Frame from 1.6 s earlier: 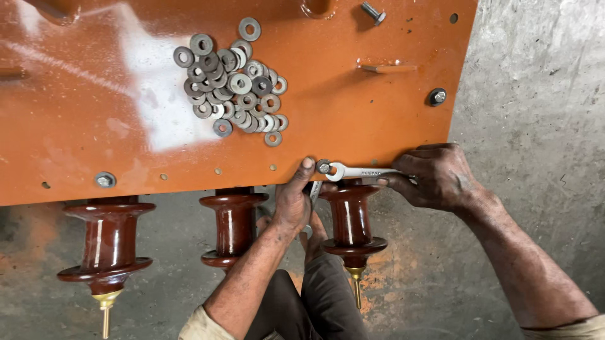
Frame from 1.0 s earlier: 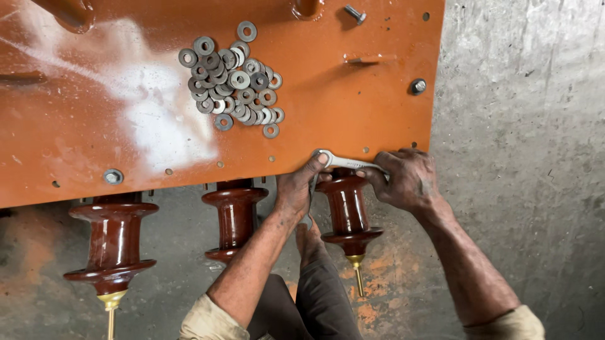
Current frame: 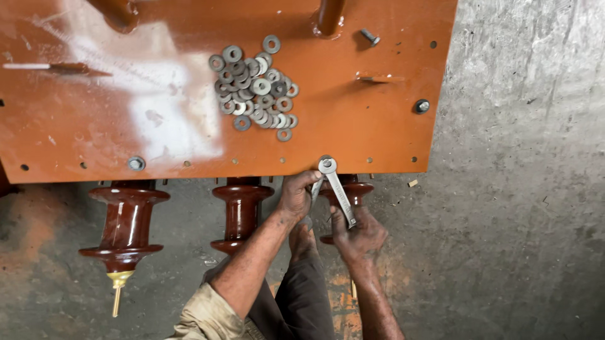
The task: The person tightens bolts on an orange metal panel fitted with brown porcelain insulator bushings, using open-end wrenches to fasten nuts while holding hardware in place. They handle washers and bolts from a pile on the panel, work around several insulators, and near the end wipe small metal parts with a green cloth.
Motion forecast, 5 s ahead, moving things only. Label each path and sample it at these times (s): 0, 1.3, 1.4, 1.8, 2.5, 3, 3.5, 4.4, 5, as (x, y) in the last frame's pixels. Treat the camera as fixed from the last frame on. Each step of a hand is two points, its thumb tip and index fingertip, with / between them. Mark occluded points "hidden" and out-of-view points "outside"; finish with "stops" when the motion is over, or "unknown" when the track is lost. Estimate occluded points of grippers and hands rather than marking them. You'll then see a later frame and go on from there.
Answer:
silver open-end wrench: (338, 192) (260, 171) (230, 158) (209, 142) (233, 186) (254, 165) (213, 132) (249, 200) (199, 138)
silver open-end wrench: (315, 192) (217, 226) (219, 224) (225, 214) (237, 196) (204, 198) (207, 196) (208, 202) (204, 201)
left hand: (318, 173)/(322, 165) (216, 206)/(213, 186) (214, 196)/(208, 179) (225, 184)/(221, 180) (229, 173)/(230, 170) (177, 162)/(191, 157) (177, 166)/(196, 181) (174, 167)/(200, 170) (184, 171)/(204, 166)
right hand: (336, 209)/(349, 214) (274, 173)/(285, 163) (239, 156)/(248, 143) (217, 135)/(225, 116) (237, 196)/(240, 193) (256, 165)/(264, 157) (217, 120)/(222, 106) (257, 210)/(263, 206) (203, 127)/(208, 110)

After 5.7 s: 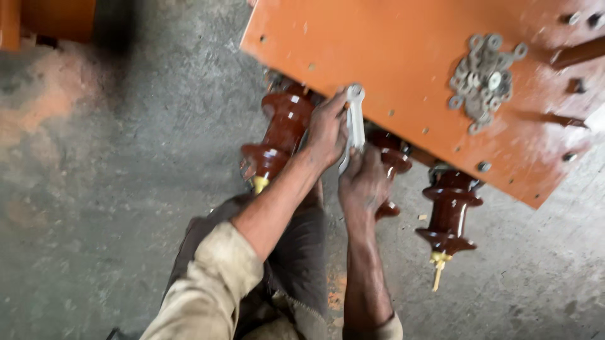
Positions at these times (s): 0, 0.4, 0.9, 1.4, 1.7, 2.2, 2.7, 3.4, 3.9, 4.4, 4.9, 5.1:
silver open-end wrench: (357, 123) (404, 118) (381, 86) (392, 81) (371, 122) (396, 124) (387, 121) (364, 130) (405, 156) (331, 78) (329, 65) (326, 74)
silver open-end wrench: (347, 142) (350, 152) (349, 152) (351, 134) (356, 135) (348, 148) (348, 154) (355, 134) (347, 200) outside outside outside
left hand: (343, 86)/(354, 87) (337, 112)/(351, 120) (347, 109)/(354, 115) (357, 75)/(368, 69) (362, 72)/(370, 73) (330, 108)/(340, 110) (356, 109)/(354, 114) (366, 77)/(370, 89) (352, 190)/(361, 168) outside outside outside/(319, 2)
right hand: (355, 155)/(362, 154) (415, 116)/(434, 113) (393, 73)/(399, 61) (381, 78)/(417, 77) (366, 142)/(378, 148) (399, 131)/(422, 131) (389, 125)/(410, 126) (362, 152)/(367, 157) (395, 168)/(389, 180) (345, 97)/(344, 103) (336, 70)/(330, 82) (328, 78)/(322, 93)

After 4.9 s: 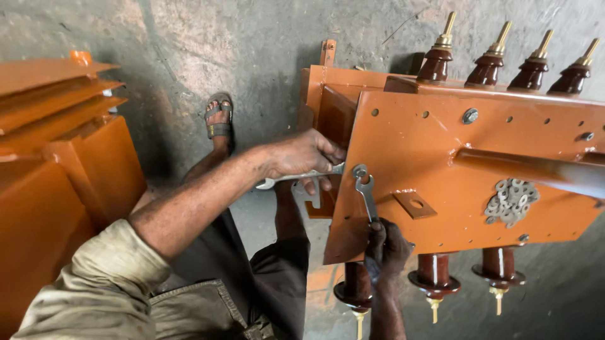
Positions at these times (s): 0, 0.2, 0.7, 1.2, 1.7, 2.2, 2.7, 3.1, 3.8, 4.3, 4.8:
silver open-end wrench: (371, 207) (369, 211) (330, 196) (309, 219) (342, 230) (319, 194) (297, 239) (335, 232) (319, 209) (304, 231) (341, 228)
silver open-end wrench: (301, 175) (305, 177) (303, 206) (296, 204) (298, 194) (301, 200) (291, 195) (291, 192) (298, 199) (290, 193) (295, 190)
left hand: (331, 170)/(348, 161) (337, 174)/(351, 174) (335, 197)/(345, 197) (319, 201)/(332, 202) (323, 185)/(342, 175) (329, 193)/(342, 186) (316, 190)/(331, 187) (320, 181)/(333, 179) (337, 192)/(349, 189) (323, 188)/(336, 185) (323, 181)/(335, 178)
right hand: (380, 218)/(376, 220) (375, 223)/(371, 228) (322, 200)/(295, 208) (306, 238)/(297, 229) (355, 242)/(342, 251) (295, 193)/(273, 196) (320, 254)/(306, 249) (354, 246)/(342, 257) (300, 205)/(279, 216) (305, 246)/(292, 248) (348, 243)/(335, 244)

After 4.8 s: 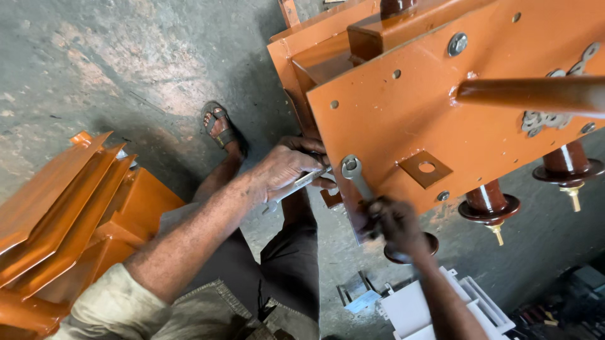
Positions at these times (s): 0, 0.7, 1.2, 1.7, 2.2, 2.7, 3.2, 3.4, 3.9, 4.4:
silver open-end wrench: (365, 193) (300, 216) (370, 195) (324, 143) (359, 206) (348, 163) (346, 166) (347, 183) (293, 165) (320, 191)
silver open-end wrench: (299, 184) (302, 190) (299, 186) (299, 182) (299, 179) (288, 174) (277, 169) (273, 167) (284, 158) (271, 171)
left hand: (322, 164)/(335, 154) (329, 166)/(342, 158) (326, 167)/(339, 158) (273, 121)/(280, 137) (323, 162)/(333, 155) (338, 153)/(332, 146) (334, 148)/(330, 144) (339, 153)/(334, 146) (333, 125)/(321, 143) (311, 137)/(296, 148)
right hand: (377, 206)/(365, 210) (295, 236)/(289, 232) (381, 208)/(376, 224) (306, 103)/(303, 116) (370, 217)/(362, 225) (364, 160)/(375, 160) (353, 182)/(370, 180) (340, 184)/(354, 194) (266, 188)/(270, 189) (318, 209)/(326, 204)

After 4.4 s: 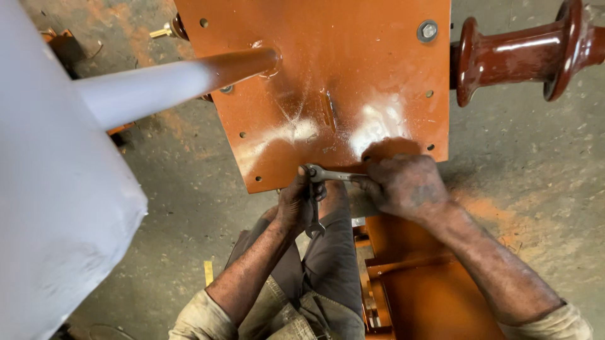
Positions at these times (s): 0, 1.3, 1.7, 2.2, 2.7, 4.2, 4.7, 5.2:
silver open-end wrench: (344, 177) (346, 195) (341, 185) (308, 262) (349, 206) (348, 197) (365, 335) outside
silver open-end wrench: (313, 205) (313, 206) (312, 207) (290, 315) (315, 212) (332, 223) outside outside
left hand: (298, 168)/(314, 171) (289, 160)/(316, 168) (316, 168)/(319, 171) (328, 137)/(327, 140) (288, 156)/(306, 162) (301, 155)/(302, 156) (302, 210)/(318, 213) (350, 330)/(362, 313)
right hand: (360, 186)/(365, 172) (359, 205)/(368, 198) (358, 186)/(364, 176) (342, 181)/(353, 187) (351, 213)/(360, 210) (329, 196)/(342, 195) (313, 244)/(318, 240) (326, 332)/(345, 322)

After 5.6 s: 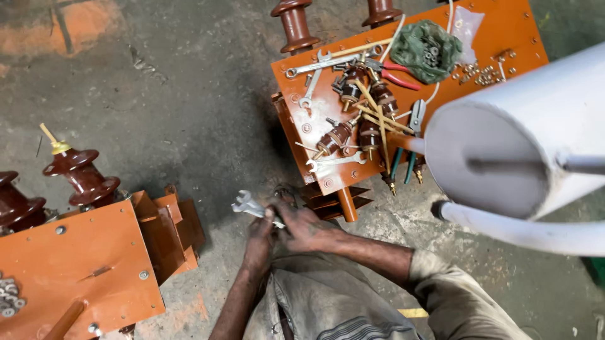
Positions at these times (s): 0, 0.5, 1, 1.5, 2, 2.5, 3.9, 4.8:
silver open-end wrench: (266, 212) (107, 290) (101, 286) (106, 294) (112, 302) (117, 310) stops
silver open-end wrench: (259, 213) (108, 293) (102, 289) (107, 295) (112, 301) (117, 308) stops
left hand: (268, 212)/(279, 206) (137, 276)/(131, 279) (123, 278)/(127, 288) (190, 154)/(183, 145) (348, 84)/(359, 72) (386, 79)/(412, 74) (389, 91)/(413, 96) unknown
right hand: (286, 231)/(276, 206) (247, 220)/(239, 182) (244, 235)/(237, 200) (242, 170)/(251, 148) (308, 147)/(318, 144) (239, 108)/(248, 113) (215, 30)/(230, 56) (333, 46)/(328, 75)

